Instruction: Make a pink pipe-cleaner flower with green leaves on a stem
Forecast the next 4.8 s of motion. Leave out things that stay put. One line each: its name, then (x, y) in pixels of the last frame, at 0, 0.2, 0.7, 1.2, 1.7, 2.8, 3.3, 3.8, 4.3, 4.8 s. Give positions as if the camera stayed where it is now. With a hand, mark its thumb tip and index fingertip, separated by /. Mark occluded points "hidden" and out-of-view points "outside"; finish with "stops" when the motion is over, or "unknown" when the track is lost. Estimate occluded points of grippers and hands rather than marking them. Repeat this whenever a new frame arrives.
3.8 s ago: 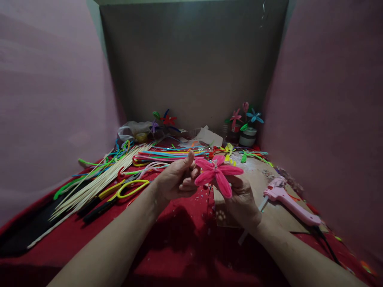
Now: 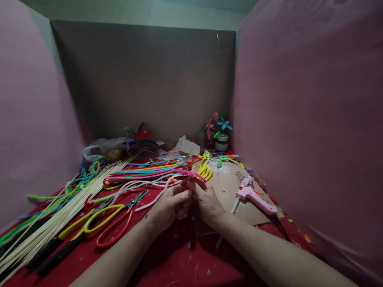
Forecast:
pink pipe-cleaner flower on a stem: (190, 175) (191, 175) (192, 177) (189, 186) (185, 190) (198, 162) (200, 163) stops
left hand: (192, 191)/(190, 193) (194, 187)/(192, 194) (193, 189)/(191, 199) (183, 199)/(186, 204) (180, 207)/(183, 209) (182, 185)/(189, 192) (186, 201)/(187, 200) (182, 192)/(179, 203) (183, 196)/(176, 197) (191, 205)/(187, 207)
right hand: (189, 181)/(184, 184) (189, 180)/(181, 181) (190, 183)/(180, 183) (183, 195)/(178, 194) (184, 196)/(179, 212) (196, 166)/(193, 167) (198, 169)/(195, 169) (199, 169)/(198, 171) stops

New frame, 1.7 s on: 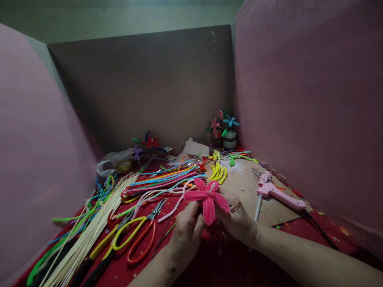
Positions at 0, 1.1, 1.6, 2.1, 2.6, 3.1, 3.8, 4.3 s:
pink pipe-cleaner flower on a stem: (208, 195) (215, 164) (217, 165) (218, 165) (219, 164) (219, 164) (213, 170) (206, 179)
small roll of clear tape: hidden (218, 183) (221, 184) (222, 185) (223, 185) (223, 185) (219, 191) hidden
left hand: (205, 213)/(209, 214) (203, 190)/(211, 196) (209, 206)/(210, 204) (204, 197)/(203, 209) (206, 201)/(199, 202) (215, 209)/(211, 211) (212, 193)/(206, 185) (205, 190)/(206, 197)
right hand: (210, 201)/(207, 219) (214, 168)/(210, 169) (215, 171)/(212, 171) (216, 171)/(215, 173) (219, 168)/(214, 171) (218, 168)/(214, 171) (212, 177)/(209, 177) (203, 188)/(198, 192)

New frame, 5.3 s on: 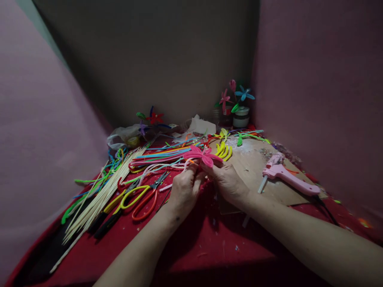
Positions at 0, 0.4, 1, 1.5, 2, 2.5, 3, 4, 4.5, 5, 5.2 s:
left hand: (204, 173)/(205, 175) (204, 169)/(206, 178) (199, 173)/(196, 185) (206, 174)/(203, 163) (196, 172)/(200, 176) (196, 174)/(202, 175) (199, 177)/(200, 183) (198, 170)/(198, 178) (197, 169)/(197, 180) (202, 173)/(203, 175) (198, 172)/(199, 179)
right hand: (203, 162)/(197, 161) (200, 168)/(194, 173) (199, 169)/(192, 170) (205, 163)/(199, 164) (199, 166)/(198, 174) (197, 176)/(192, 164) (203, 173)/(193, 178) (197, 168)/(195, 177) (197, 167)/(192, 166) (200, 163)/(197, 165) (199, 164)/(197, 169)

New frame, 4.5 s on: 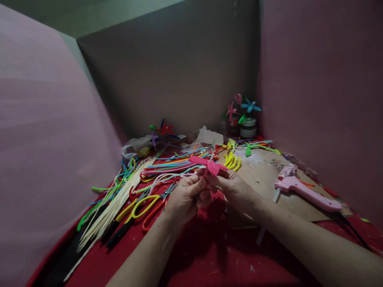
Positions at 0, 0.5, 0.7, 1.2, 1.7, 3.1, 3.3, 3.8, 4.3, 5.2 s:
pink pipe-cleaner flower on a stem: (210, 166) (213, 164) (212, 165) (213, 165) (216, 163) (213, 168) (212, 170) (219, 160) (215, 166) (211, 164)
left hand: (208, 179)/(208, 190) (212, 183)/(214, 185) (208, 182)/(210, 189) (210, 181)/(212, 185) (214, 183)/(214, 187) (211, 181)/(214, 179) (214, 186)/(214, 184) (208, 176)/(211, 174) (211, 183)/(207, 172) (211, 178)/(211, 186)
right hand: (208, 177)/(203, 176) (211, 173)/(208, 175) (210, 174)/(208, 179) (211, 177)/(206, 180) (213, 174)/(209, 175) (211, 178)/(212, 186) (209, 181)/(215, 188) (214, 170)/(210, 171) (212, 176)/(208, 170) (210, 176)/(206, 177)

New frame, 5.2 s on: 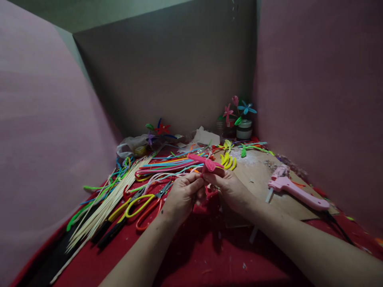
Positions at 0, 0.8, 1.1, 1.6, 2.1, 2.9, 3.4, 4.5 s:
pink pipe-cleaner flower on a stem: (207, 163) (206, 163) (209, 163) (213, 163) (214, 161) (232, 145) (238, 141) (217, 159)
small roll of clear tape: hidden hidden hidden hidden (217, 184) (229, 167) (234, 164) (220, 181)
left hand: (206, 178)/(206, 186) (202, 181)/(204, 187) (205, 178)/(205, 187) (205, 176)/(207, 193) (202, 174)/(206, 184) (207, 191)/(206, 187) (200, 211)/(200, 211) (214, 184)/(212, 175)
right hand: (205, 175)/(202, 176) (204, 178)/(200, 177) (206, 176)/(202, 176) (209, 174)/(204, 171) (211, 174)/(207, 172) (229, 156)/(227, 154) (232, 151)/(232, 151) (212, 171)/(211, 170)

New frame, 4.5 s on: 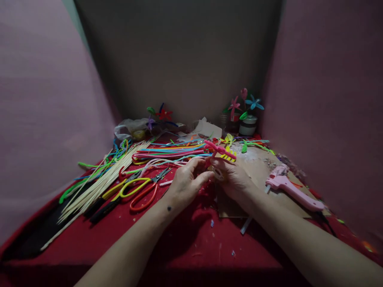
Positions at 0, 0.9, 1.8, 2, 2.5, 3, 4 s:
small roll of clear tape: (219, 171) hidden hidden hidden hidden (212, 176) (217, 174)
left hand: (213, 173)/(211, 165) (211, 160)/(206, 171) (210, 166)/(208, 177) (208, 166)/(207, 180) (209, 169)/(218, 168) (209, 164)/(207, 172) (212, 168)/(213, 171)
right hand: (213, 161)/(212, 160) (212, 162)/(210, 158) (205, 164)/(206, 169) (206, 166)/(207, 168) (207, 163)/(205, 162) (207, 163)/(207, 159) (211, 161)/(212, 159)

